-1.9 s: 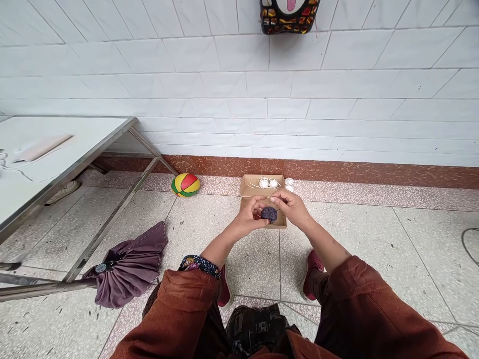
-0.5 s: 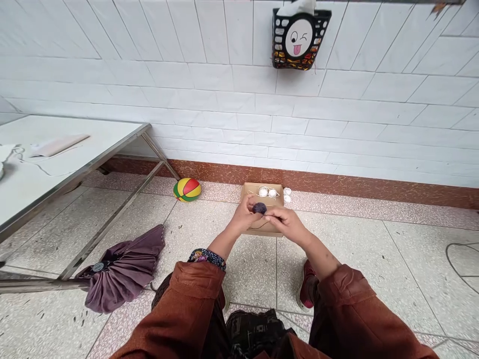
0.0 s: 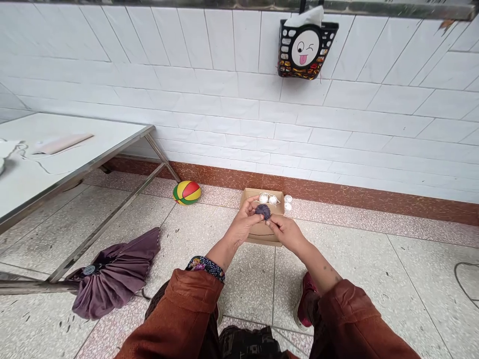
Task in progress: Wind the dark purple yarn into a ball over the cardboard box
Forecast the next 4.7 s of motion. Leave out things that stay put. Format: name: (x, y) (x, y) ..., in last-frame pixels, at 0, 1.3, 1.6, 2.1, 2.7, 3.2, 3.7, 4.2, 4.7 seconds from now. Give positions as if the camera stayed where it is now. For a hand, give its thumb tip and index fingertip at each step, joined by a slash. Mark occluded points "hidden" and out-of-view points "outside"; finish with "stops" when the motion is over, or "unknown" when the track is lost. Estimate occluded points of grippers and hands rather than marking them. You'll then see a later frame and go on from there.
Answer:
dark purple yarn ball: (263, 211) (270, 229) (256, 210) (270, 218) (258, 209) (268, 213) (253, 208) (265, 210) (263, 219)
left hand: (264, 216)/(260, 198) (270, 238)/(272, 207) (259, 215)/(253, 197) (270, 227)/(269, 198) (263, 216)/(257, 205) (268, 219)/(265, 208) (257, 215)/(252, 203) (267, 217)/(263, 206) (266, 225)/(263, 215)
right hand: (267, 222)/(267, 229) (274, 206)/(274, 211) (262, 225)/(263, 230) (273, 208)/(272, 214) (268, 224)/(265, 227) (273, 209)/(272, 214) (264, 227)/(261, 230) (271, 213)/(269, 218) (269, 213)/(268, 218)

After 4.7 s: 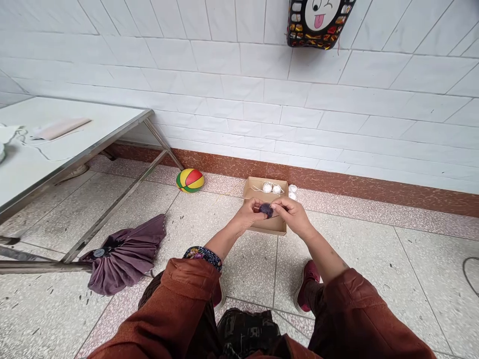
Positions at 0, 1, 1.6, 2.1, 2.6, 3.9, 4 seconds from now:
dark purple yarn ball: (266, 210) (267, 211) (262, 200) (278, 218) (261, 206) (273, 209) (268, 204)
left hand: (269, 217)/(265, 207) (269, 218)/(266, 207) (265, 205)/(262, 195) (276, 226)/(279, 199) (266, 212)/(265, 203) (273, 216)/(273, 202) (270, 210)/(268, 200)
right hand: (273, 205)/(271, 210) (279, 200)/(277, 206) (267, 215)/(267, 220) (279, 201)/(280, 207) (268, 214)/(267, 217) (277, 205)/(276, 210) (274, 209)/(273, 213)

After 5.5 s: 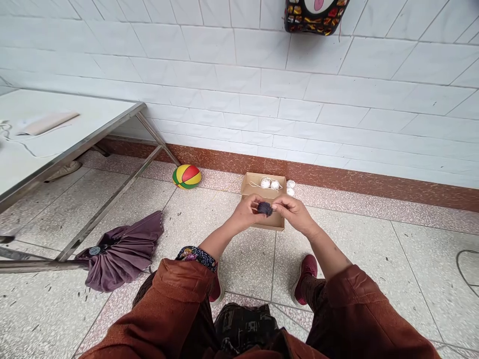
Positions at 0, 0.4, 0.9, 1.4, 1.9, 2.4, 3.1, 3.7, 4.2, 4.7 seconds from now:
dark purple yarn ball: (264, 208) (263, 200) (265, 215) (255, 200) (259, 195) (267, 215) (255, 209) (251, 200) (269, 214) (262, 213)
left hand: (268, 217)/(264, 204) (264, 208)/(259, 198) (265, 224)/(263, 209) (259, 207)/(252, 197) (261, 202)/(257, 193) (268, 224)/(268, 210) (259, 219)/(258, 203) (257, 207)/(254, 195) (269, 225)/(273, 200) (264, 222)/(262, 198)
right hand: (272, 205)/(272, 210) (266, 207)/(264, 211) (269, 203)/(269, 208) (258, 223)/(260, 228) (266, 210)/(265, 215) (276, 200)/(275, 205) (266, 206)/(266, 211) (257, 219)/(261, 226) (272, 203)/(271, 209) (267, 204)/(267, 209)

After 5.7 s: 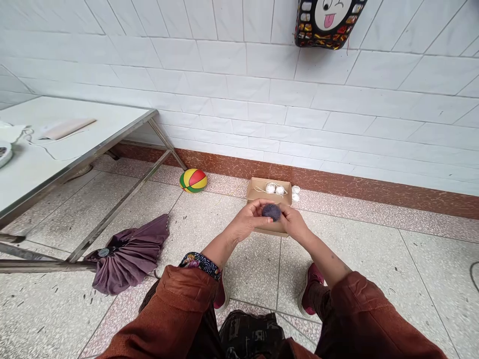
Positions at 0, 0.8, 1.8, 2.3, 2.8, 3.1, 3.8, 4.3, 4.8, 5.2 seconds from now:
dark purple yarn ball: (271, 212) (272, 211) (270, 214) (273, 206) (285, 234) (271, 223) (267, 228) (262, 241) (268, 250) (257, 242)
left hand: (273, 222)/(273, 203) (276, 221)/(274, 204) (274, 225)/(274, 207) (278, 215)/(275, 201) (285, 246)/(288, 218) (276, 230)/(270, 218) (271, 240)/(269, 222) (271, 254)/(268, 238) (271, 263)/(271, 239) (266, 252)/(259, 235)
right hand: (273, 211)/(273, 217) (274, 210)/(275, 217) (281, 220)/(281, 224) (279, 223)/(278, 227) (286, 221)/(285, 226) (273, 245)/(273, 247) (271, 231)/(271, 235) (267, 255)/(264, 256) (274, 234)/(274, 240) (264, 266)/(265, 266)

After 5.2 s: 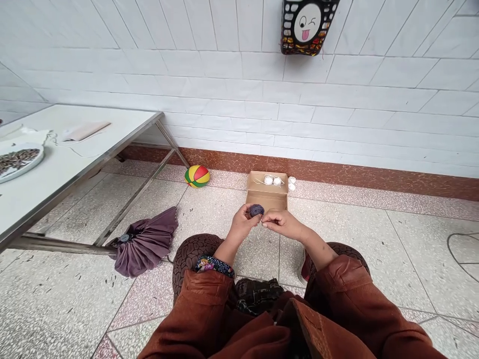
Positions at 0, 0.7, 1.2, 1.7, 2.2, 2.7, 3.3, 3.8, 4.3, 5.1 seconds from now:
dark purple yarn ball: (256, 210) (266, 216) (259, 208) (268, 212) (264, 188) (251, 188) (267, 197) (256, 189) (275, 209) (270, 201)
left hand: (263, 216)/(258, 207) (266, 222)/(270, 205) (263, 214)/(259, 202) (269, 217)/(266, 195) (262, 187)/(265, 179) (255, 189)/(253, 182) (263, 198)/(270, 186) (256, 192)/(256, 184) (273, 213)/(273, 187) (269, 205)/(271, 189)
right hand: (262, 223)/(263, 226) (269, 208)/(270, 213) (268, 217)/(269, 221) (265, 197)/(267, 202) (272, 191)/(270, 193) (267, 206)/(266, 209) (270, 190)/(271, 196) (266, 202)/(266, 205) (274, 189)/(274, 194) (270, 189)/(271, 194)

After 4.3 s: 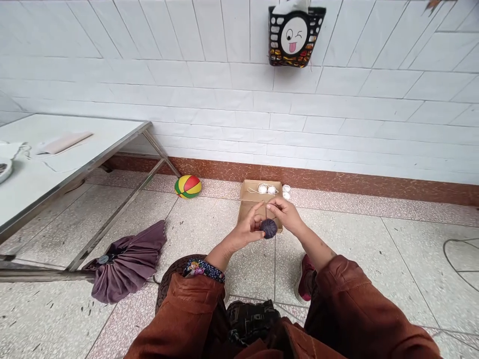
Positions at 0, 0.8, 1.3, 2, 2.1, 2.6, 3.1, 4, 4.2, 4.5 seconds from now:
dark purple yarn ball: (268, 228) (262, 219) (264, 221) (251, 213) (256, 219) (248, 209) (259, 226) (255, 222) (257, 214) (250, 209)
left hand: (266, 233)/(266, 203) (262, 225)/(264, 206) (265, 225)/(265, 202) (256, 221)/(255, 203) (260, 227)/(258, 202) (253, 214)/(252, 203) (261, 234)/(260, 204) (259, 231)/(258, 207) (258, 219)/(259, 201) (254, 214)/(254, 201)
right hand: (267, 206)/(267, 210) (262, 206)/(263, 211) (261, 207)/(263, 211) (263, 212)/(264, 215) (263, 208)/(264, 211) (256, 213)/(258, 218) (260, 207)/(262, 212) (257, 212)/(259, 217) (261, 207)/(261, 214) (261, 221)/(263, 227)

